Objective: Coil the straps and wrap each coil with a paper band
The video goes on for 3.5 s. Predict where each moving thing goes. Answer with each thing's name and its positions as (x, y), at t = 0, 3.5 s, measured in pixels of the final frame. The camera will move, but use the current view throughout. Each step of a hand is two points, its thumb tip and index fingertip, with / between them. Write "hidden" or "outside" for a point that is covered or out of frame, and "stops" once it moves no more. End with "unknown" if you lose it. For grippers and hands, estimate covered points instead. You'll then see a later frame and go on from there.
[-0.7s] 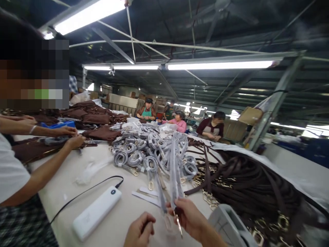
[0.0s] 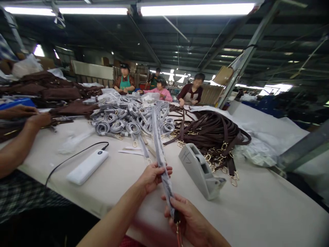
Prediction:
grey plastic-sleeved strap with gold clasps: (162, 165) (225, 190)
left hand: (166, 169)/(165, 166) (206, 228)/(202, 201)
right hand: (169, 196)/(162, 198) outside/(287, 130)

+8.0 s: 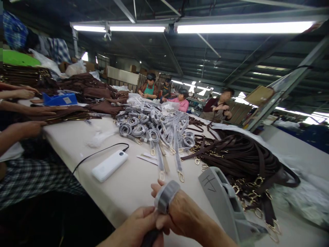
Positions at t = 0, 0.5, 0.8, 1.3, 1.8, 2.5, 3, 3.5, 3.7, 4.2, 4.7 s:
grey plastic-sleeved strap with gold clasps: (166, 197) outside (185, 229) (189, 206) (167, 207) (166, 233) (175, 235) (179, 230) (172, 228) (171, 212) (177, 209)
left hand: (167, 213)/(167, 237) (155, 222)/(156, 220) (163, 221)/(169, 199) (172, 218)/(171, 235) (163, 223)/(168, 217) unknown

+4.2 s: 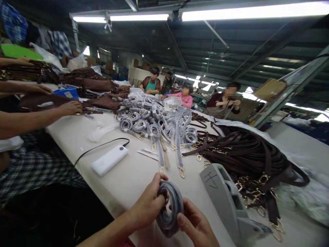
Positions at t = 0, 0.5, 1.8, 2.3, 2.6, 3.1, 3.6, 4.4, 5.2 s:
grey plastic-sleeved strap with gold clasps: (170, 207) (176, 205) hidden hidden hidden (136, 168) (130, 166) (126, 165) (148, 153)
brown and white paper band: (167, 160) (167, 160) (167, 160) (167, 160) (167, 160) (167, 160) (159, 155) (149, 149) (171, 156)
left hand: (166, 198)/(169, 182) (172, 196)/(180, 171) (169, 191)/(174, 188) unknown
right hand: (181, 213)/(171, 210) (189, 208)/(178, 205) unknown

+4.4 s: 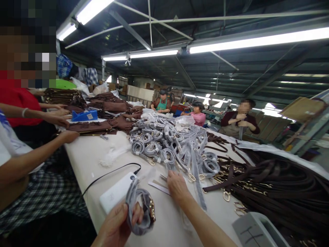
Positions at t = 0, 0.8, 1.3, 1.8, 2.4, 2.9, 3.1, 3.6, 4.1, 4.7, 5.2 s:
grey plastic-sleeved strap with gold clasps: (140, 209) (166, 195) (198, 215) (209, 224) (211, 233) (218, 240) (219, 242) (216, 239) (216, 234) (214, 228) (217, 236)
brown and white paper band: (163, 178) (194, 198) (208, 231) (212, 239) hidden hidden hidden outside outside (204, 218) (207, 220)
left hand: (129, 202)/(134, 221) (166, 196)/(167, 208) (204, 224)/(205, 233) (210, 245)/outside outside outside outside outside outside/(211, 224) (219, 242)/(214, 235) outside/(219, 246)
right hand: (169, 181)/(168, 182) (194, 197)/(193, 200) (221, 242)/outside (219, 239)/outside (210, 236)/outside (219, 244)/(212, 245) (220, 245)/outside outside outside/(211, 246) outside/(230, 231) outside

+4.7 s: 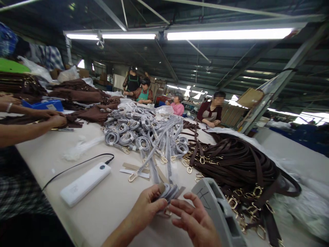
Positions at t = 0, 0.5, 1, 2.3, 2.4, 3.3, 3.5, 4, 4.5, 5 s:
grey plastic-sleeved strap with gold clasps: (169, 196) (169, 201) (163, 210) (169, 207) (169, 205) (165, 212) (167, 209) (167, 211) (160, 225) (158, 227)
brown and white paper band: (163, 190) (166, 191) (169, 203) (164, 193) (163, 191) (170, 202) (168, 201) (171, 202) (167, 214) (166, 214)
left hand: (170, 205)/(169, 200) (168, 212)/(170, 208) (167, 217)/(177, 219) (168, 211)/(172, 212) (169, 209)/(173, 212) (175, 209)/(175, 219) (175, 208)/(179, 217) (173, 207)/(176, 216) (168, 213)/(164, 223) (164, 213)/(164, 216)
right hand: (181, 211)/(182, 195) (176, 216)/(172, 215) (171, 209)/(171, 215) (190, 222)/(182, 215) (186, 226)/(177, 220) (174, 206)/(171, 207) (171, 204)/(171, 194) (175, 200)/(167, 201) (175, 213)/(164, 211) (173, 220)/(162, 210)

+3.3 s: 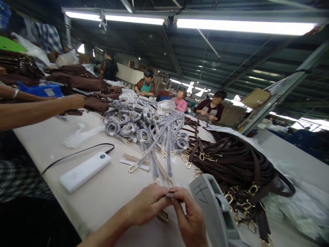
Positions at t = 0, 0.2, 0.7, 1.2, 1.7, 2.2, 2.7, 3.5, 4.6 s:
grey plastic-sleeved strap with gold clasps: (164, 204) (167, 201) (166, 203) (160, 215) (158, 217) (161, 216) (172, 226) (163, 212) (182, 213)
brown and white paper band: (170, 195) (168, 193) (171, 194) (168, 206) (166, 205) (164, 199) (174, 212) (161, 199) (180, 203)
left hand: (175, 201)/(175, 210) (176, 201)/(179, 209) (173, 199)/(175, 208) (169, 205)/(164, 214) (164, 205)/(164, 207) (172, 214)/(173, 215) (183, 223)/(179, 223) (169, 208)/(166, 208) (186, 214)/(182, 216)
right hand: (174, 198)/(171, 200) (171, 196)/(171, 187) (175, 193)/(168, 193) (175, 205)/(164, 202) (173, 212)/(163, 202) (171, 213)/(164, 206) (184, 232)/(173, 207) (234, 211)/(238, 226) outside

